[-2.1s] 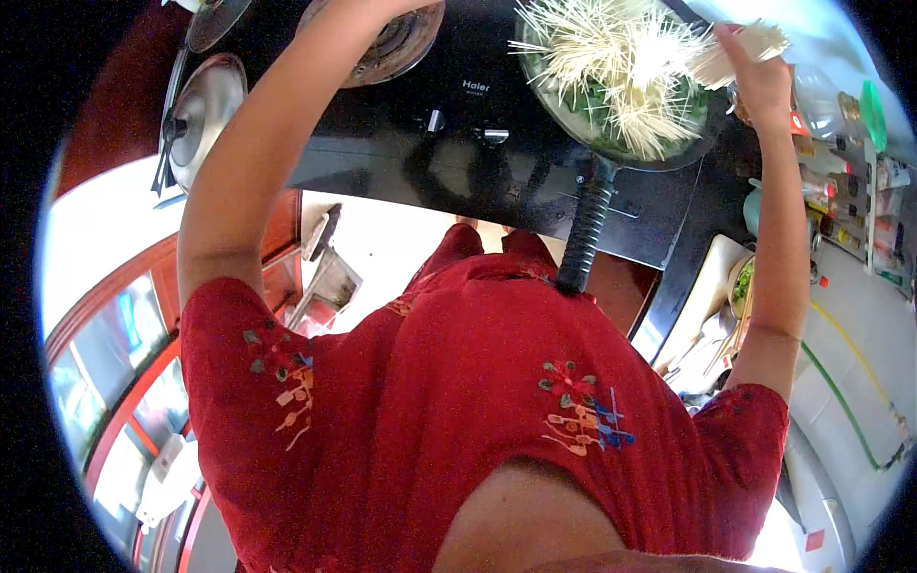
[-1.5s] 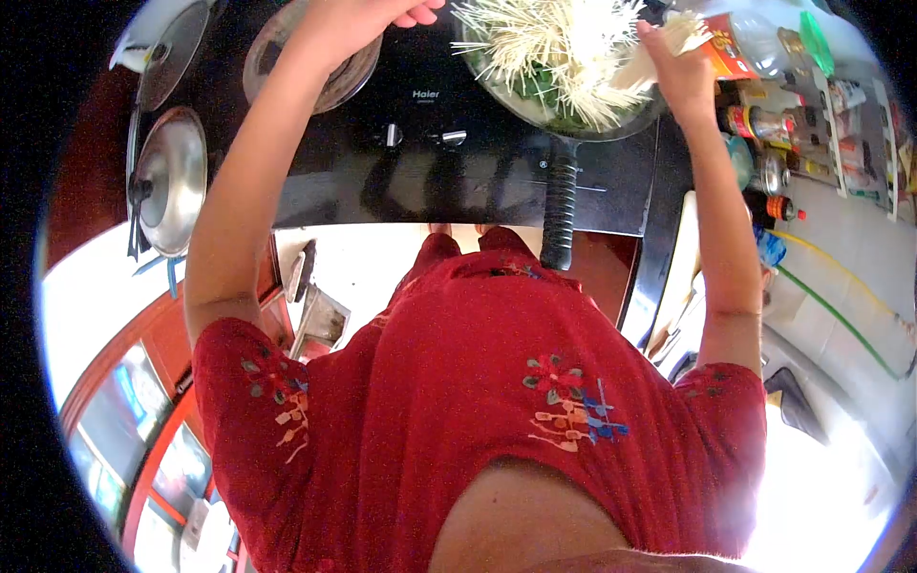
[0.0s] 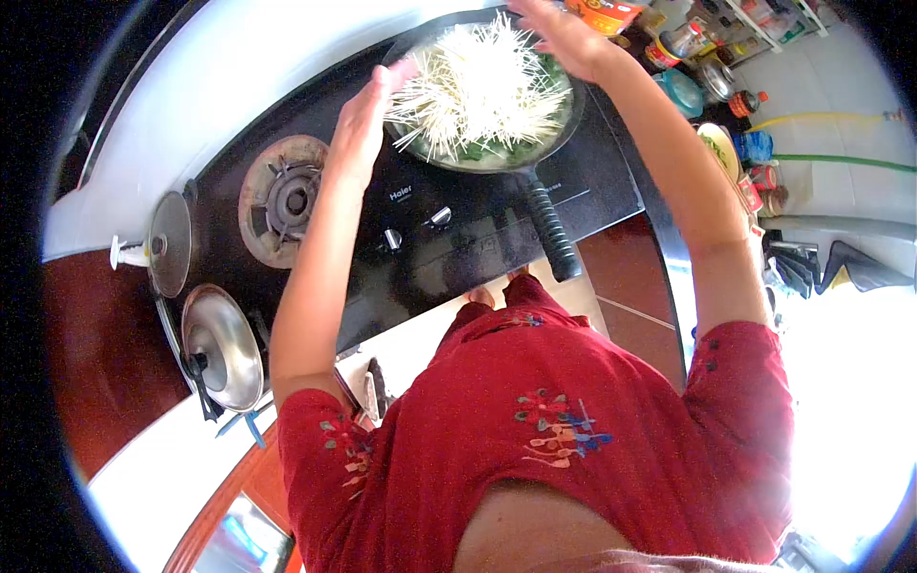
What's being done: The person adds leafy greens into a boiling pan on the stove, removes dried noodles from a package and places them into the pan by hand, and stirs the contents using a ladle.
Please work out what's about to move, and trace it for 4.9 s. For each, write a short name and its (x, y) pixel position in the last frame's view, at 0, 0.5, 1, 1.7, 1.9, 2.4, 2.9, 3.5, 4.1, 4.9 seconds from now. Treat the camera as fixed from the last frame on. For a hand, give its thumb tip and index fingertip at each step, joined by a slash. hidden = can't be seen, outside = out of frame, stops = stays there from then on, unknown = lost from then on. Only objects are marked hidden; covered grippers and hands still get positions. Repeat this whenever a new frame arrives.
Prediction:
long-handled metal ladle: hidden (730, 243) (730, 243) (721, 241) (724, 240) (775, 264) (650, 72) (475, 69) (561, 54) (560, 68)
left hand: (381, 74)/(405, 66) (526, 63)/(517, 46) (470, 50)/(448, 37) (607, 168)/(598, 155) (640, 158)/(633, 148) (569, 158)/(562, 148) (406, 247)/(408, 235) (332, 297)/(338, 285) (390, 243)/(396, 233) (396, 252)/(401, 243)
right hand: outside/(510, 6) (579, 28)/(520, 30) (697, 118)/(675, 109) (716, 268)/(721, 270) (718, 266)/(720, 269) (764, 292)/(765, 296) (702, 145)/(701, 121) (551, 79)/(540, 57) (626, 79)/(620, 77) (596, 69)/(588, 88)

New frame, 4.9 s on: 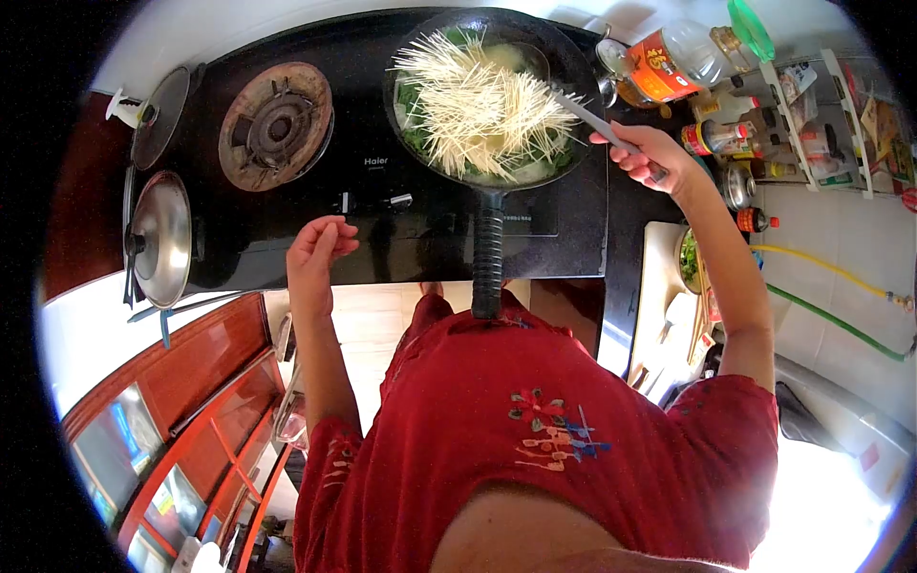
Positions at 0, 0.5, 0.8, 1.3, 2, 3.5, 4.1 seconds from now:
long-handled metal ladle: (576, 109) (560, 76) (540, 57) (528, 106) (562, 93) (569, 137) (536, 175)
left hand: (331, 224)/(341, 217) (336, 218)/(348, 210) (329, 229)/(340, 222) (333, 231)/(342, 224) (335, 226)/(346, 219) (341, 219)/(353, 214) (354, 207)/(366, 202)
right hand: (615, 126)/(597, 141) (627, 138)/(628, 127) (589, 108)/(595, 100) (595, 151)/(598, 128) (594, 124)/(588, 125) (682, 189)/(642, 174) (604, 230)/(593, 211)

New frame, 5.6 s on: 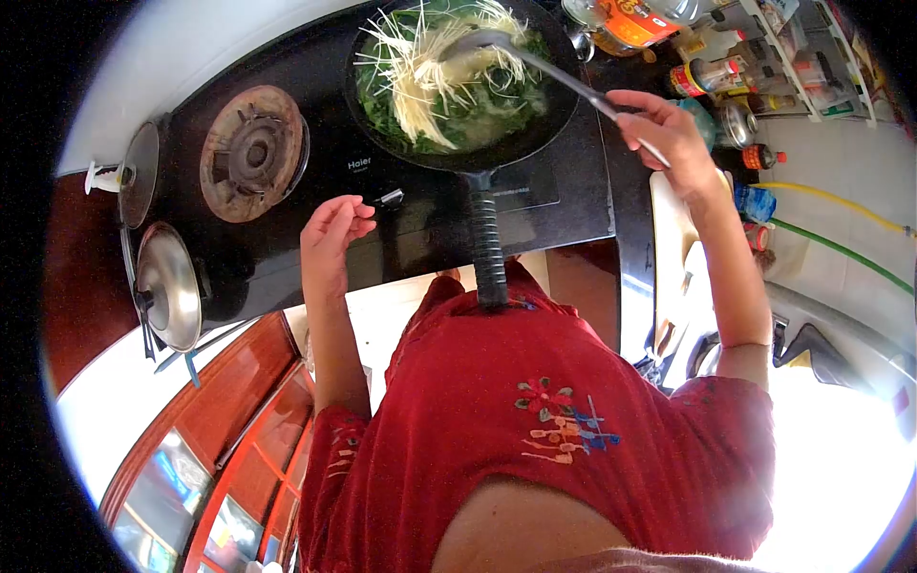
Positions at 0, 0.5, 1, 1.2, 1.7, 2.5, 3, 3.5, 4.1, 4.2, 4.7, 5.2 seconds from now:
long-handled metal ladle: (547, 67) (603, 53) (546, 120) (546, 120) (560, 52) (575, 117) (548, 140) (528, 50) (562, 86) (562, 111) (537, 92) (501, 51)
left hand: (347, 205)/(358, 198) (352, 202)/(364, 196) (339, 209)/(351, 205) (335, 208)/(347, 202) (335, 206)/(348, 200) (360, 188)/(373, 185) (361, 190)/(373, 187) (342, 206)/(353, 199) (348, 205)/(359, 201) unknown
right hand: (626, 119)/(616, 102) (649, 105)/(634, 90) (618, 154)/(588, 157) (634, 165)/(598, 166) (625, 125)/(622, 102) (653, 197)/(649, 159) (628, 212)/(624, 176) (594, 119)/(596, 91) (627, 129)/(609, 134) (631, 144)/(607, 151) (627, 137)/(594, 138) (580, 108)/(569, 75)

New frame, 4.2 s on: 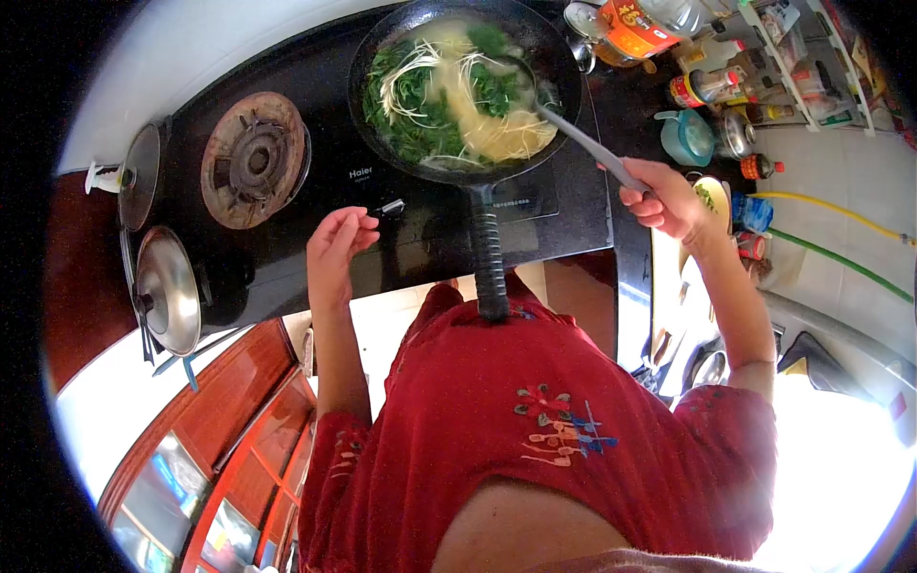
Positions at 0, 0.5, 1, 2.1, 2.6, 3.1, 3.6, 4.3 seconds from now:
long-handled metal ladle: (563, 126) (539, 108) (504, 65) (573, 88) (498, 111) (504, 42) (562, 108) (559, 101)
right hand: (631, 160)/(607, 166) (627, 154)/(595, 154) (581, 124)/(571, 90) (655, 171)/(644, 151) (565, 158)/(560, 166) (576, 94)/(574, 76) (635, 154)/(616, 158) (645, 150)/(613, 148)

